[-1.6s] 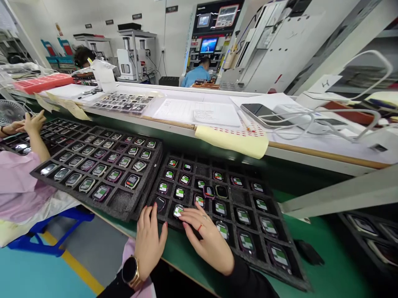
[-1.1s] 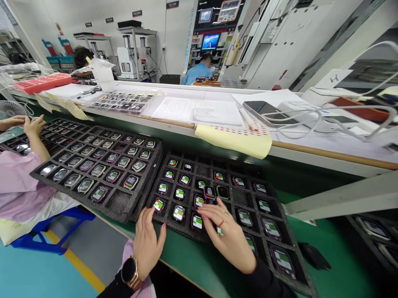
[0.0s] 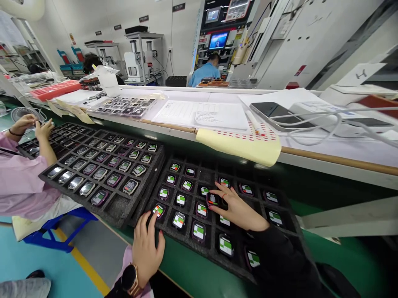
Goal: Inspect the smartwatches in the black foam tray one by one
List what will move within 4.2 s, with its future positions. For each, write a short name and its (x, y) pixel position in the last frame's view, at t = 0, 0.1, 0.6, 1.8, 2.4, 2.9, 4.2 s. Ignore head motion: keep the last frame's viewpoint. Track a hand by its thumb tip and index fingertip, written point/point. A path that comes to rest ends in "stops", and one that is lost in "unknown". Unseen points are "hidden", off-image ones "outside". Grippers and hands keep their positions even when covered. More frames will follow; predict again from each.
purple smartwatch with orange button: (213, 199) (212, 199) (213, 198) (220, 183) (217, 185) (218, 186) (206, 173)
right hand: (211, 205)/(209, 192) (211, 205)/(209, 192) (210, 204)/(210, 193) (218, 192)/(218, 174) (214, 195)/(215, 174) (215, 194)/(215, 176) (300, 216)/(287, 204)

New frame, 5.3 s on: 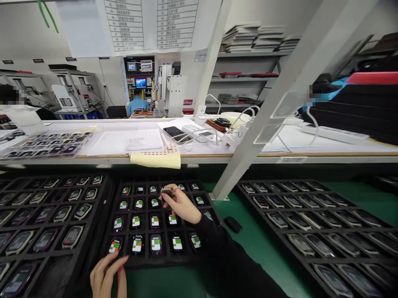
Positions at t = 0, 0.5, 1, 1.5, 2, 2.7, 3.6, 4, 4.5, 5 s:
gold smartwatch with dark screen: (167, 193) (165, 183) (171, 189) (166, 189) (167, 189) (157, 180) (166, 204) (151, 252) (145, 269) (143, 260)
small black pad: (233, 224) (233, 224) (233, 224) (233, 224) (233, 224) (233, 224) (233, 224) (236, 232) (240, 237) hidden
left hand: (123, 258)/(128, 249) (170, 193)/(160, 169) (174, 199)/(173, 177) (170, 199)/(169, 179) (171, 200)/(169, 179) (162, 187)/(158, 172) (179, 204)/(172, 196) (162, 248)/(159, 240) (156, 266)/(154, 253) (153, 256)/(153, 248)
right hand: (162, 194)/(161, 191) (171, 183)/(160, 170) (179, 184)/(163, 175) (173, 185)/(159, 176) (174, 185)/(158, 177) (179, 178)/(164, 172) (229, 222)/(232, 215) (232, 231)/(236, 222) (235, 235)/(238, 227) unknown

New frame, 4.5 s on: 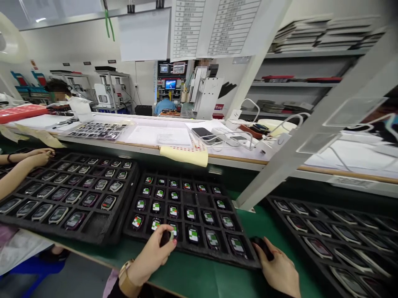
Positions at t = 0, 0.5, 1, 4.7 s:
gold smartwatch with dark screen: (166, 238) (164, 232) (166, 249) (117, 265)
left hand: (178, 237)/(173, 231) (174, 230)/(171, 228) (174, 261)/(175, 251) (127, 243)/(135, 244)

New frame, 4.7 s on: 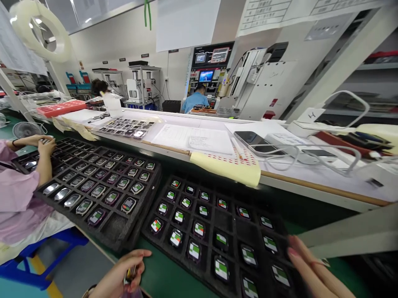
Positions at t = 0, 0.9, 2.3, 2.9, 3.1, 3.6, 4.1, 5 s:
gold smartwatch with dark screen: (130, 274) (120, 276) (123, 274) (156, 283) (168, 287) (200, 296) (196, 284) outside
left hand: (143, 254)/(150, 254) (134, 256)/(141, 260) (136, 256)/(143, 260) (157, 248)/(162, 245) (167, 259)/(168, 251) (207, 294)/(206, 276) (203, 287)/(195, 263) (228, 281)/(227, 270)
right hand: (276, 252)/(272, 232) (160, 242)/(164, 213) (128, 217)/(133, 194) (156, 266)/(148, 246) (165, 279)/(158, 260) outside/(268, 282) outside/(324, 296) outside

